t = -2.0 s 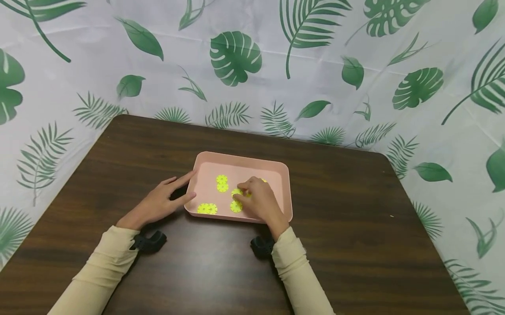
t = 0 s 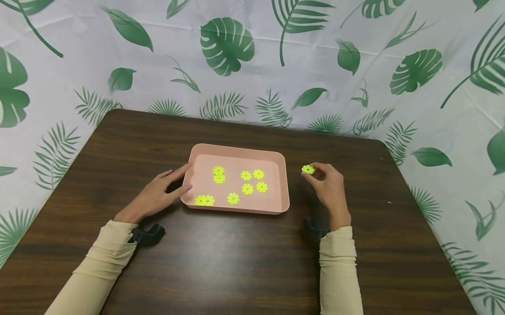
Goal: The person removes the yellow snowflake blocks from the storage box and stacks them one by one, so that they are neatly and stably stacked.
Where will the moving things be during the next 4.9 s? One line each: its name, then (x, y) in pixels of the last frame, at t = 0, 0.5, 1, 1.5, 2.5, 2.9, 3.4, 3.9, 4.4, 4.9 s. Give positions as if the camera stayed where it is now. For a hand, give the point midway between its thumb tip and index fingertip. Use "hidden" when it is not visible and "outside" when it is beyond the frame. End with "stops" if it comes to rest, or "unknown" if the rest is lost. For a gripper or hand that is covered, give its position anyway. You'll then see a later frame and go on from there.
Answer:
yellow snowflake block: (308, 169) (314, 183) stops
yellow snowflake block: (200, 200) (200, 200) (200, 200) (200, 200) (201, 200) (204, 197) (205, 193) (205, 193) (207, 191) (242, 172)
right hand: (308, 171) (315, 184) (316, 185) (302, 164) (205, 199) (209, 196) (207, 195) (206, 195) (207, 193) (243, 175)

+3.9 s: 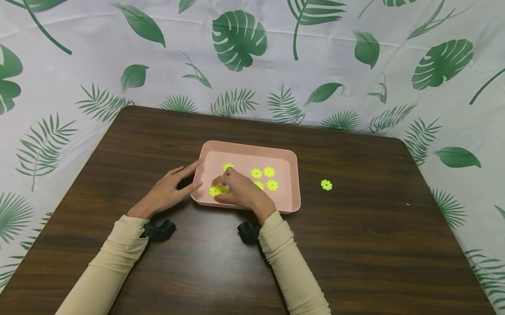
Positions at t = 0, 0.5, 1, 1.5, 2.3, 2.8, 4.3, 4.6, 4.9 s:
yellow snowflake block: (215, 191) (217, 189) (252, 171) (324, 173) (327, 182) stops
right hand: (216, 193) (217, 191) (253, 173) (324, 174) (330, 183) (330, 183) (289, 156) (249, 166) (226, 187)

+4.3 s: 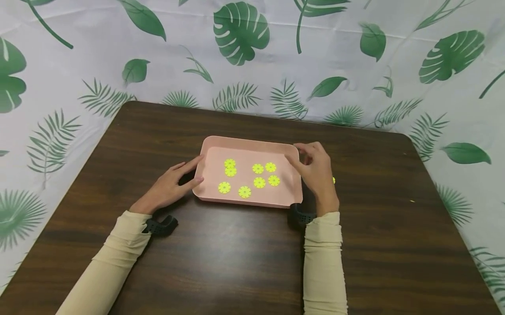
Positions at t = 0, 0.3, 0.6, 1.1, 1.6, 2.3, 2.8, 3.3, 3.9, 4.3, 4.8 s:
yellow snowflake block: (224, 187) (224, 187) (224, 187) (225, 186) (223, 186) (224, 186) (241, 173) (301, 164) (335, 177) (329, 178) (329, 178)
right hand: (292, 152) (251, 162) (228, 184) (224, 189) (223, 189) (225, 189) (242, 175) (302, 165) (337, 176) (332, 177) (331, 178)

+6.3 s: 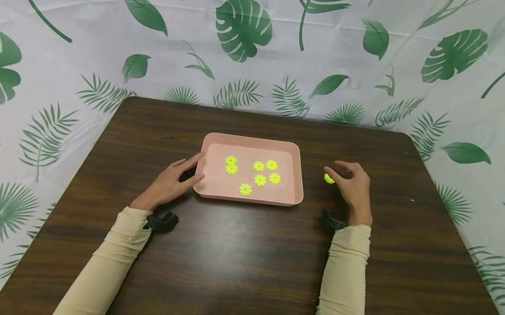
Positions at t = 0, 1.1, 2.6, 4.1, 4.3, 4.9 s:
yellow snowflake block: (230, 161) (230, 160) (230, 161) (252, 152) (264, 149) (311, 153)
right hand: (331, 165) (231, 158) (231, 162) (252, 153) (264, 150) (312, 154)

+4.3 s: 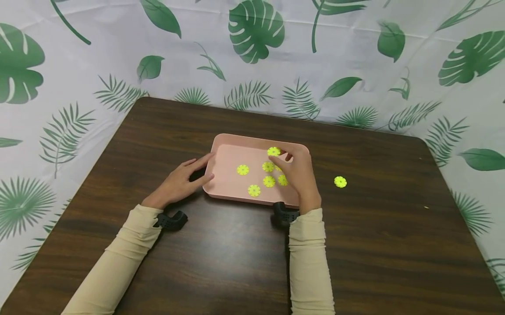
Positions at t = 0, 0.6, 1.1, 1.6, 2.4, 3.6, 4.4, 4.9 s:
yellow snowflake block: (274, 151) (321, 156) (348, 173) (343, 180) stops
right hand: (273, 152) (322, 157) (348, 173) (346, 180) (343, 181) (349, 172) (325, 154) (287, 149)

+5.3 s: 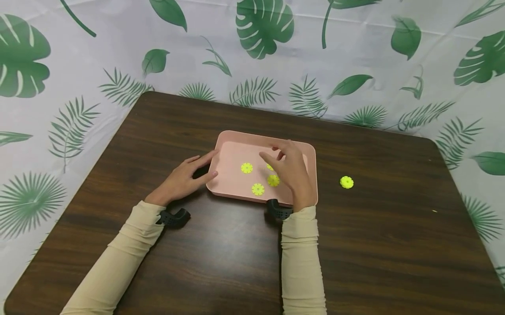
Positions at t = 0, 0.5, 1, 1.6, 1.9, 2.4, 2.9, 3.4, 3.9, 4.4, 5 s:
yellow snowflake block: (247, 168) (247, 168) (247, 167) (247, 167) (246, 167) (245, 167) (245, 167) (255, 159) (275, 154) (300, 153) (332, 161)
right hand: (265, 149) (245, 161) (249, 168) (247, 168) (247, 168) (246, 167) (245, 169) (256, 162) (274, 155) (301, 154) (334, 161)

